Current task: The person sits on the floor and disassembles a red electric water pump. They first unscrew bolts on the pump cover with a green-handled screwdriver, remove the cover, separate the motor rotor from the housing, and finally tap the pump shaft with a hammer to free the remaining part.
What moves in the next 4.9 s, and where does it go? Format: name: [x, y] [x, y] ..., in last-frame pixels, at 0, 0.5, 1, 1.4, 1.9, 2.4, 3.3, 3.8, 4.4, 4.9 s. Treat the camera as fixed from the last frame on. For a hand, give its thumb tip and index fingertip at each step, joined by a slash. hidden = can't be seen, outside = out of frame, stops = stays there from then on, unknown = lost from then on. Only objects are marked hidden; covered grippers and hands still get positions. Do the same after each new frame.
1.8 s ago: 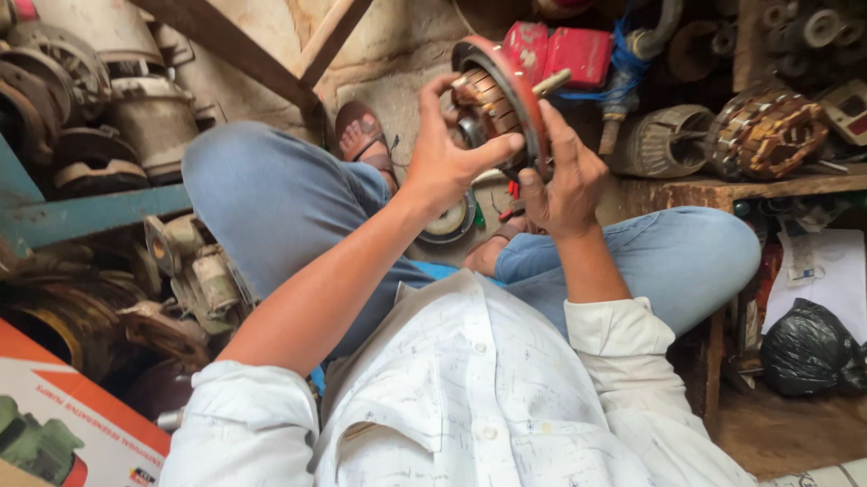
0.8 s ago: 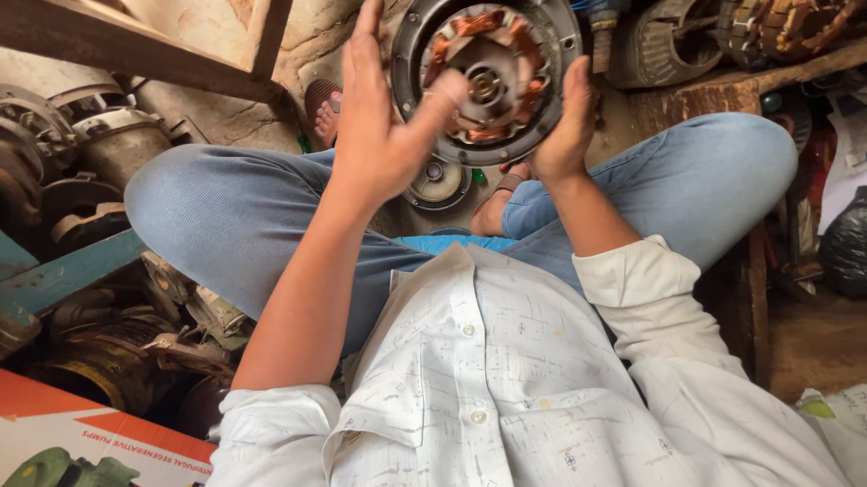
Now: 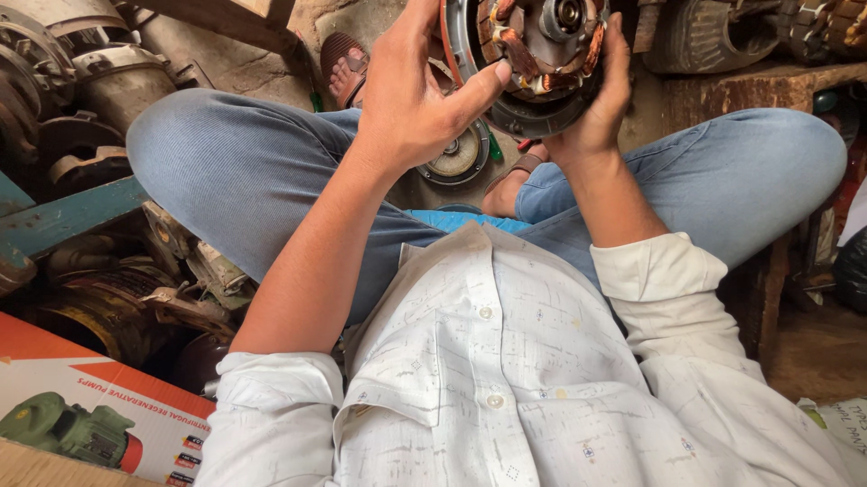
red motor cover with copper windings and shaft: [528, 47] [529, 41] [528, 43] [513, 48] [515, 39] [507, 50] [522, 45] [513, 38] [516, 34] [501, 40]
left hand: [505, 72]/[473, 2] [512, 65]/outside [477, 21]/outside [471, 25]/[449, 8] [508, 45]/outside [514, 76]/outside [530, 123]/outside [520, 102]/outside [491, 96]/[562, 18] [459, 4]/outside
right hand: [623, 20]/outside [639, 37]/[584, 2] [617, 60]/[598, 27] [600, 63]/[575, 53] [590, 64]/[576, 44] [550, 67]/[553, 25] [543, 102]/[572, 32] [581, 62]/[565, 25] [568, 47]/[560, 10] [564, 35]/[550, 19]

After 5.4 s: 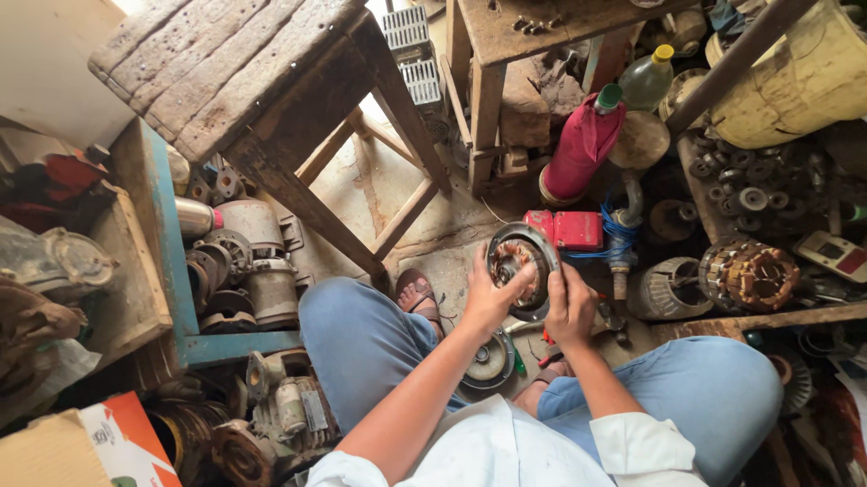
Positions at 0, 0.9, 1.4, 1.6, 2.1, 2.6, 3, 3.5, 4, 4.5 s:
red motor cover with copper windings and shaft: [523, 271] [498, 282] [508, 293] [521, 278] [492, 277] [489, 295] [482, 236] [448, 213] [441, 242] [439, 244]
left hand: [527, 270]/[484, 243] [490, 265]/[524, 253] [462, 250]/[512, 255] [434, 249]/[447, 246] [506, 269]/[511, 284] [494, 289]/[497, 297] [471, 237]/[466, 237] [443, 223]/[436, 228] [443, 249]/[439, 249] [440, 249]/[436, 251]
right hand: [556, 274]/[551, 266] [550, 286]/[541, 256] [532, 291]/[534, 296] [535, 271]/[534, 284] [507, 280]/[501, 292] [492, 311]/[492, 305] [561, 276]/[566, 278] [574, 291]/[578, 280] [561, 281]/[562, 273] [561, 296]/[565, 301]

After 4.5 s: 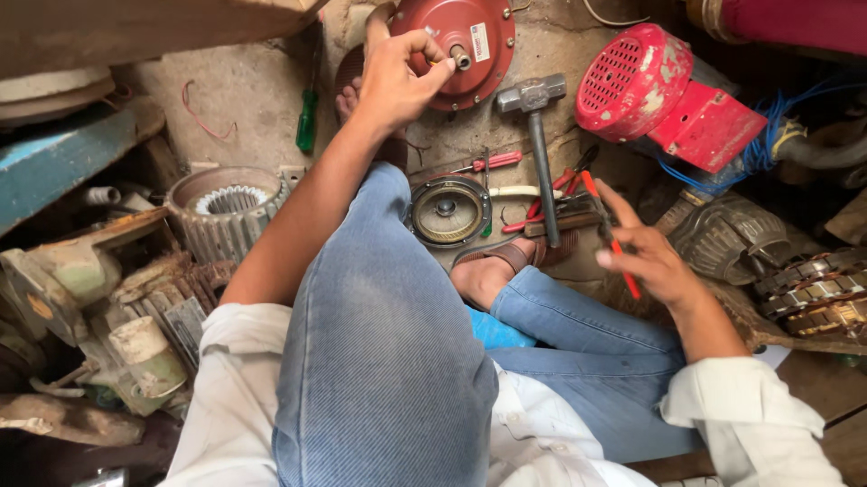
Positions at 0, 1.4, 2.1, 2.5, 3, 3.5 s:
red motor cover with copper windings and shaft: [454, 47] [452, 46] [467, 61] stops
orange-handled pliers: [608, 233] [511, 164] [486, 132] stops
left hand: [453, 64]/[441, 58] [454, 55]/[450, 54] [467, 60]/[463, 65] stops
right hand: [606, 254]/[601, 250] [489, 178]/[483, 165] [465, 134]/[459, 119] [464, 136]/[461, 117] [467, 133]/[464, 116] [464, 123]/[474, 136]

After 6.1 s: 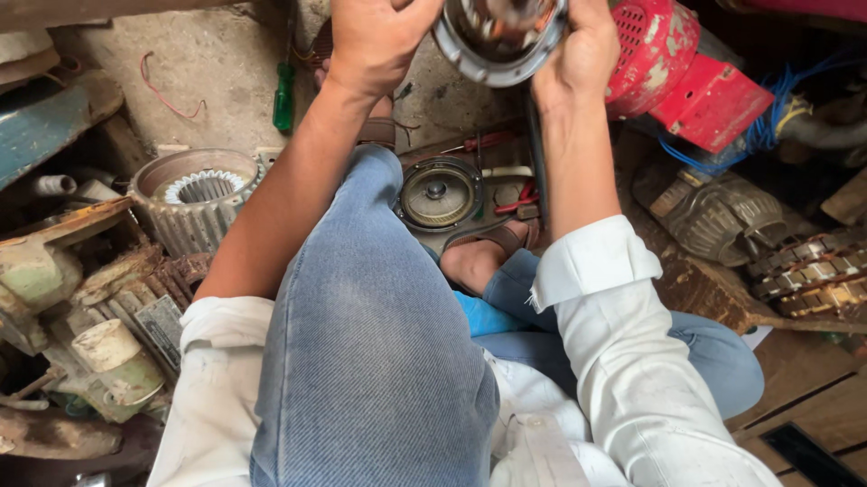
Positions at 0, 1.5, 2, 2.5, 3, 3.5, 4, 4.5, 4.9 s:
red motor cover with copper windings and shaft: [500, 24] [455, 13] [469, 17] [458, 22] [468, 18] [434, 39] [459, 13] [447, 15] [464, 10]
wooden-handled ball-peen hammer: [578, 196] [578, 196] [578, 196] [578, 196] [578, 196] [571, 208] [566, 218] [574, 250] [587, 190]
left hand: outside/[421, 3] outside outside outside outside outside outside/[471, 7] outside outside
right hand: outside outside outside outside [483, 43]/[490, 11] [561, 165]/[556, 163] [587, 173]/[586, 171] [579, 227]/[578, 221] [582, 201]/[559, 189]

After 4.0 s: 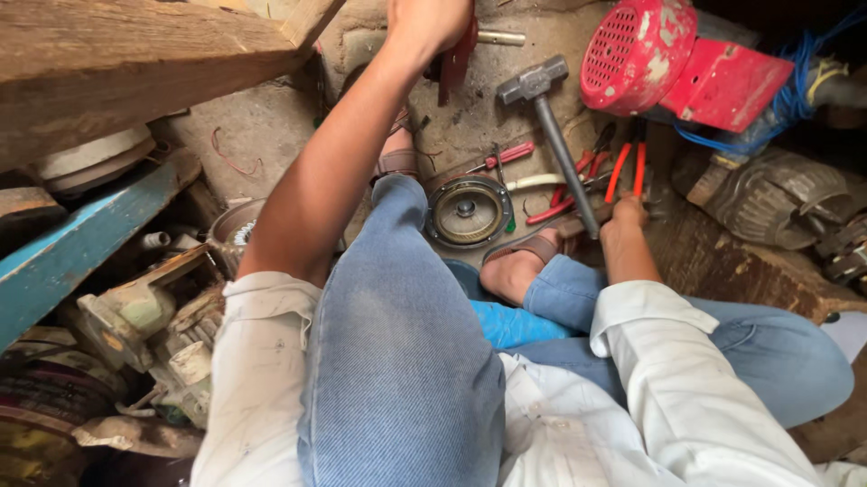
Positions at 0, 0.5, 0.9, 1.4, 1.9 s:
wooden-handled ball-peen hammer: [607, 216] [617, 251] [606, 183] [712, 107] [701, 103]
left hand: outside/[468, 33] outside/[457, 18] outside/[450, 3] [469, 1]/outside [465, 1]/outside
right hand: [622, 168]/[621, 166] [619, 223]/[618, 218] [602, 194]/[580, 185] [689, 131]/[659, 118] [678, 123]/[659, 113]

